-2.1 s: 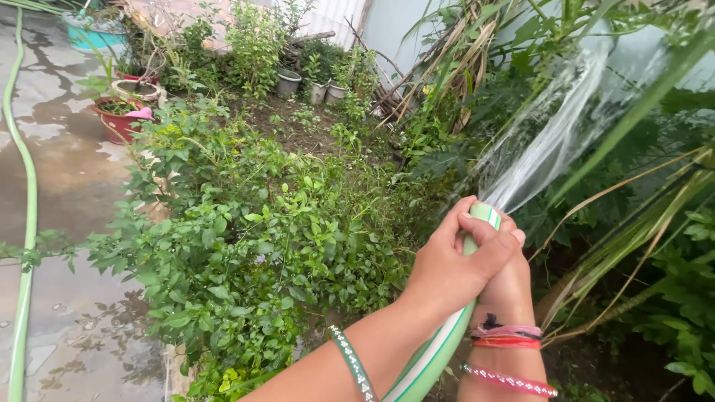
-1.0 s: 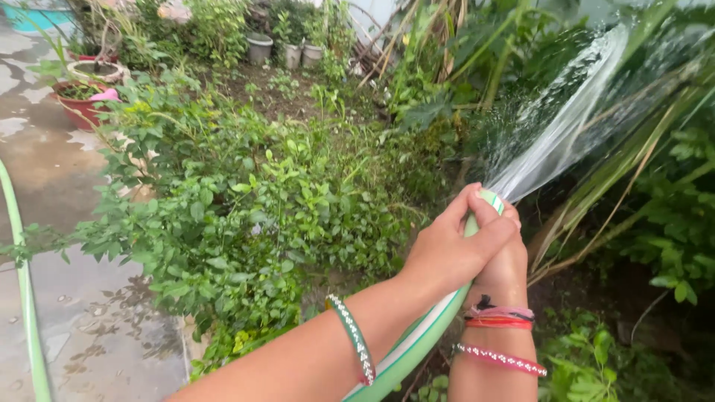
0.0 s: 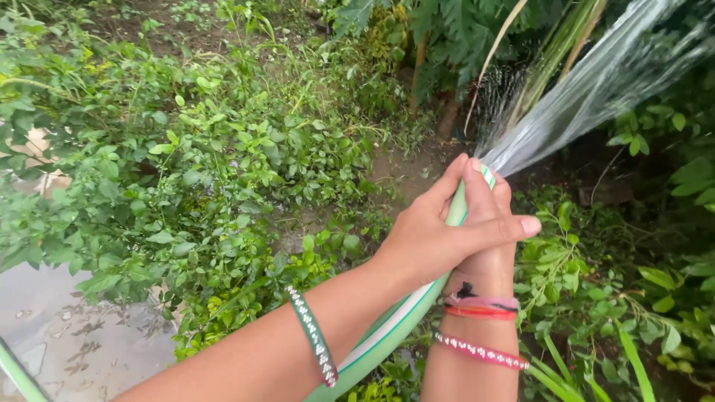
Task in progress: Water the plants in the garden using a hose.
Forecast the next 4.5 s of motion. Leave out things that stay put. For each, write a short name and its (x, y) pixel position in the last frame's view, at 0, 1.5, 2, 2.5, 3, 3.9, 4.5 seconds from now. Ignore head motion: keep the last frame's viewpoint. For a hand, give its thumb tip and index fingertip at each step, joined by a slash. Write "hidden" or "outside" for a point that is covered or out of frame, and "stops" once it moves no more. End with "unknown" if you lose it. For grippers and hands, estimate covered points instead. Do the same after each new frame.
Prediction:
green striped garden hose: (411, 310) (421, 285) (442, 247) (613, 135) outside (634, 68) (553, 105)
left hand: (516, 230)/(455, 163) (539, 181)/(491, 121) (573, 110)/(515, 56) outside outside outside outside
right hand: (477, 165)/(472, 166) (502, 128)/(481, 137) (534, 51)/(517, 63) outside outside outside outside

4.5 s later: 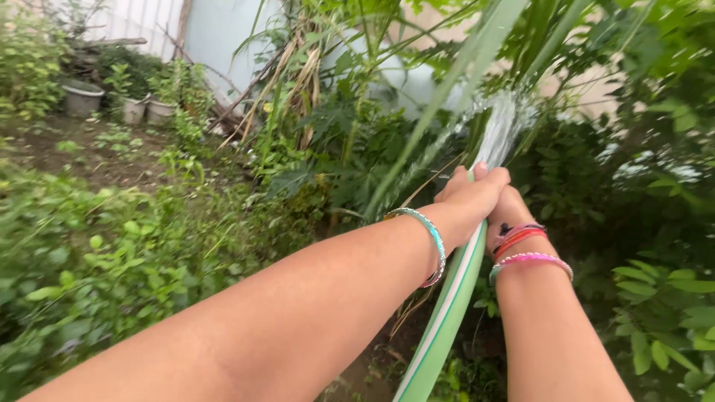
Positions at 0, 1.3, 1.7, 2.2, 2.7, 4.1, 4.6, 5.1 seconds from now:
green striped garden hose: (456, 293) outside outside outside outside outside outside outside
left hand: (504, 173)/(455, 169) (409, 302)/(376, 272) (341, 300)/(317, 278) (279, 303)/(249, 289) (306, 310)/(277, 292) (458, 354)/(415, 318) outside/(484, 362) outside
right hand: (497, 152)/(478, 168) (396, 267)/(379, 278) (330, 274)/(321, 289) (268, 276)/(262, 289) (301, 282)/(295, 294) (450, 324)/(431, 321) (525, 374)/(512, 375) outside

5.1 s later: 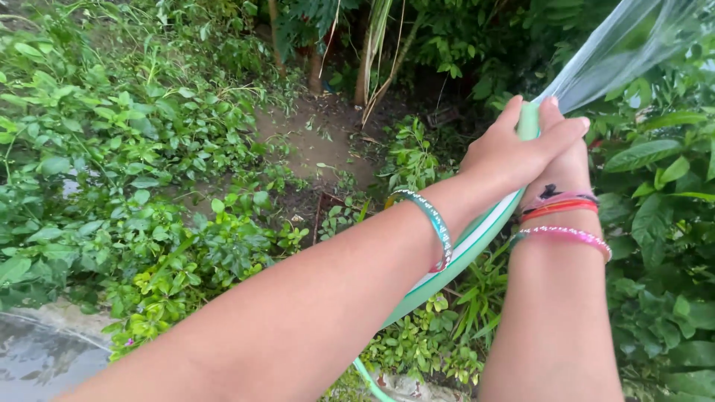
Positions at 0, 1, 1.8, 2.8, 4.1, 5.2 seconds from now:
green striped garden hose: (475, 240) (552, 220) (573, 261) (569, 308) (527, 370) (431, 351)
left hand: (587, 129)/(509, 98) (661, 114)/(570, 89) (666, 150)/(579, 124) (629, 190)/(558, 171) (636, 323)/(570, 286) (500, 266)/(460, 253)
right hand: (551, 100)/(520, 118) (617, 84)/(574, 100) (624, 117)/(568, 122) (601, 172)/(583, 184) (592, 296)/(579, 293) (481, 277)/(477, 269)

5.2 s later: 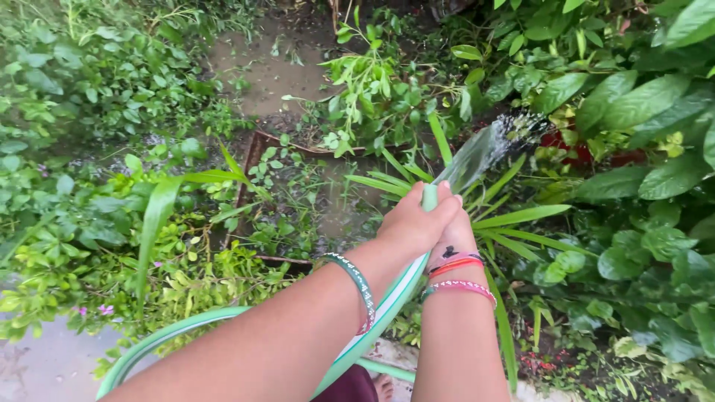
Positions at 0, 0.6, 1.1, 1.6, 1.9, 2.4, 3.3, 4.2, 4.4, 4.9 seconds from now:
green striped garden hose: (400, 293) (447, 331) (563, 370) (614, 336) (637, 285) (653, 247) (395, 23) outside outside outside
left hand: (458, 200)/(425, 186) (532, 267)/(495, 243) outside/(661, 255) outside outside unknown
right hand: (472, 209)/(471, 199) (542, 228)/(544, 211) (698, 257)/(673, 237) outside outside outside outside unknown

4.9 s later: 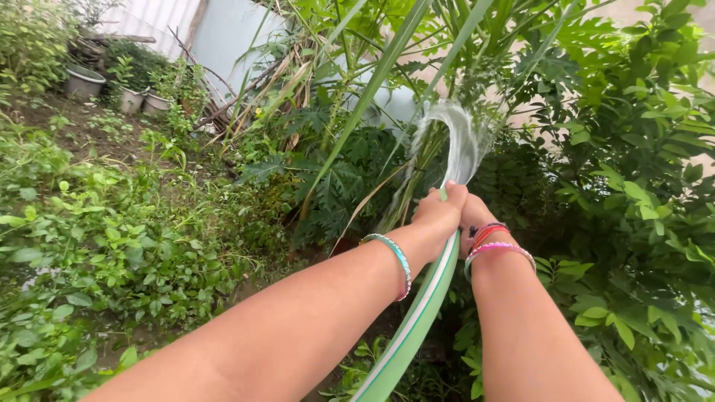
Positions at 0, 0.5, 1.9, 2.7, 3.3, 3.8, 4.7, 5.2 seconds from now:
green striped garden hose: (431, 293) (475, 326) outside outside outside outside outside outside
left hand: (461, 184)/(457, 196) (538, 215)/(524, 223) outside outside outside outside outside outside
right hand: (446, 181)/(431, 199) (523, 211)/(502, 223) outside outside outside outside outside outside

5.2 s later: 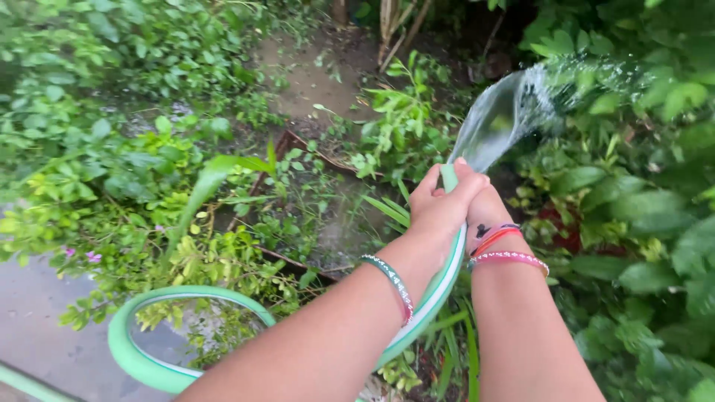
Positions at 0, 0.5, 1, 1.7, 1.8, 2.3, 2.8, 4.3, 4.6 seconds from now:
green striped garden hose: (444, 281) (405, 250) (382, 221) (361, 164) (363, 152) (380, 161) (400, 197) (378, 183) (345, 130)
left hand: (483, 178)/(458, 165) (413, 143)/(383, 145) (392, 115)/(393, 119) (319, 20)/(304, 23) (318, 6)/(313, 20) (356, 17)/(348, 25) (428, 77)/(402, 81) (419, 10)/(392, 44) outside
right hand: (461, 158)/(446, 173) (397, 134)/(388, 148) (385, 113)/(376, 128) (366, 99)/(360, 113) (364, 96)/(358, 110) (365, 34)/(356, 56) (422, 66)/(409, 85) outside/(422, 12) outside

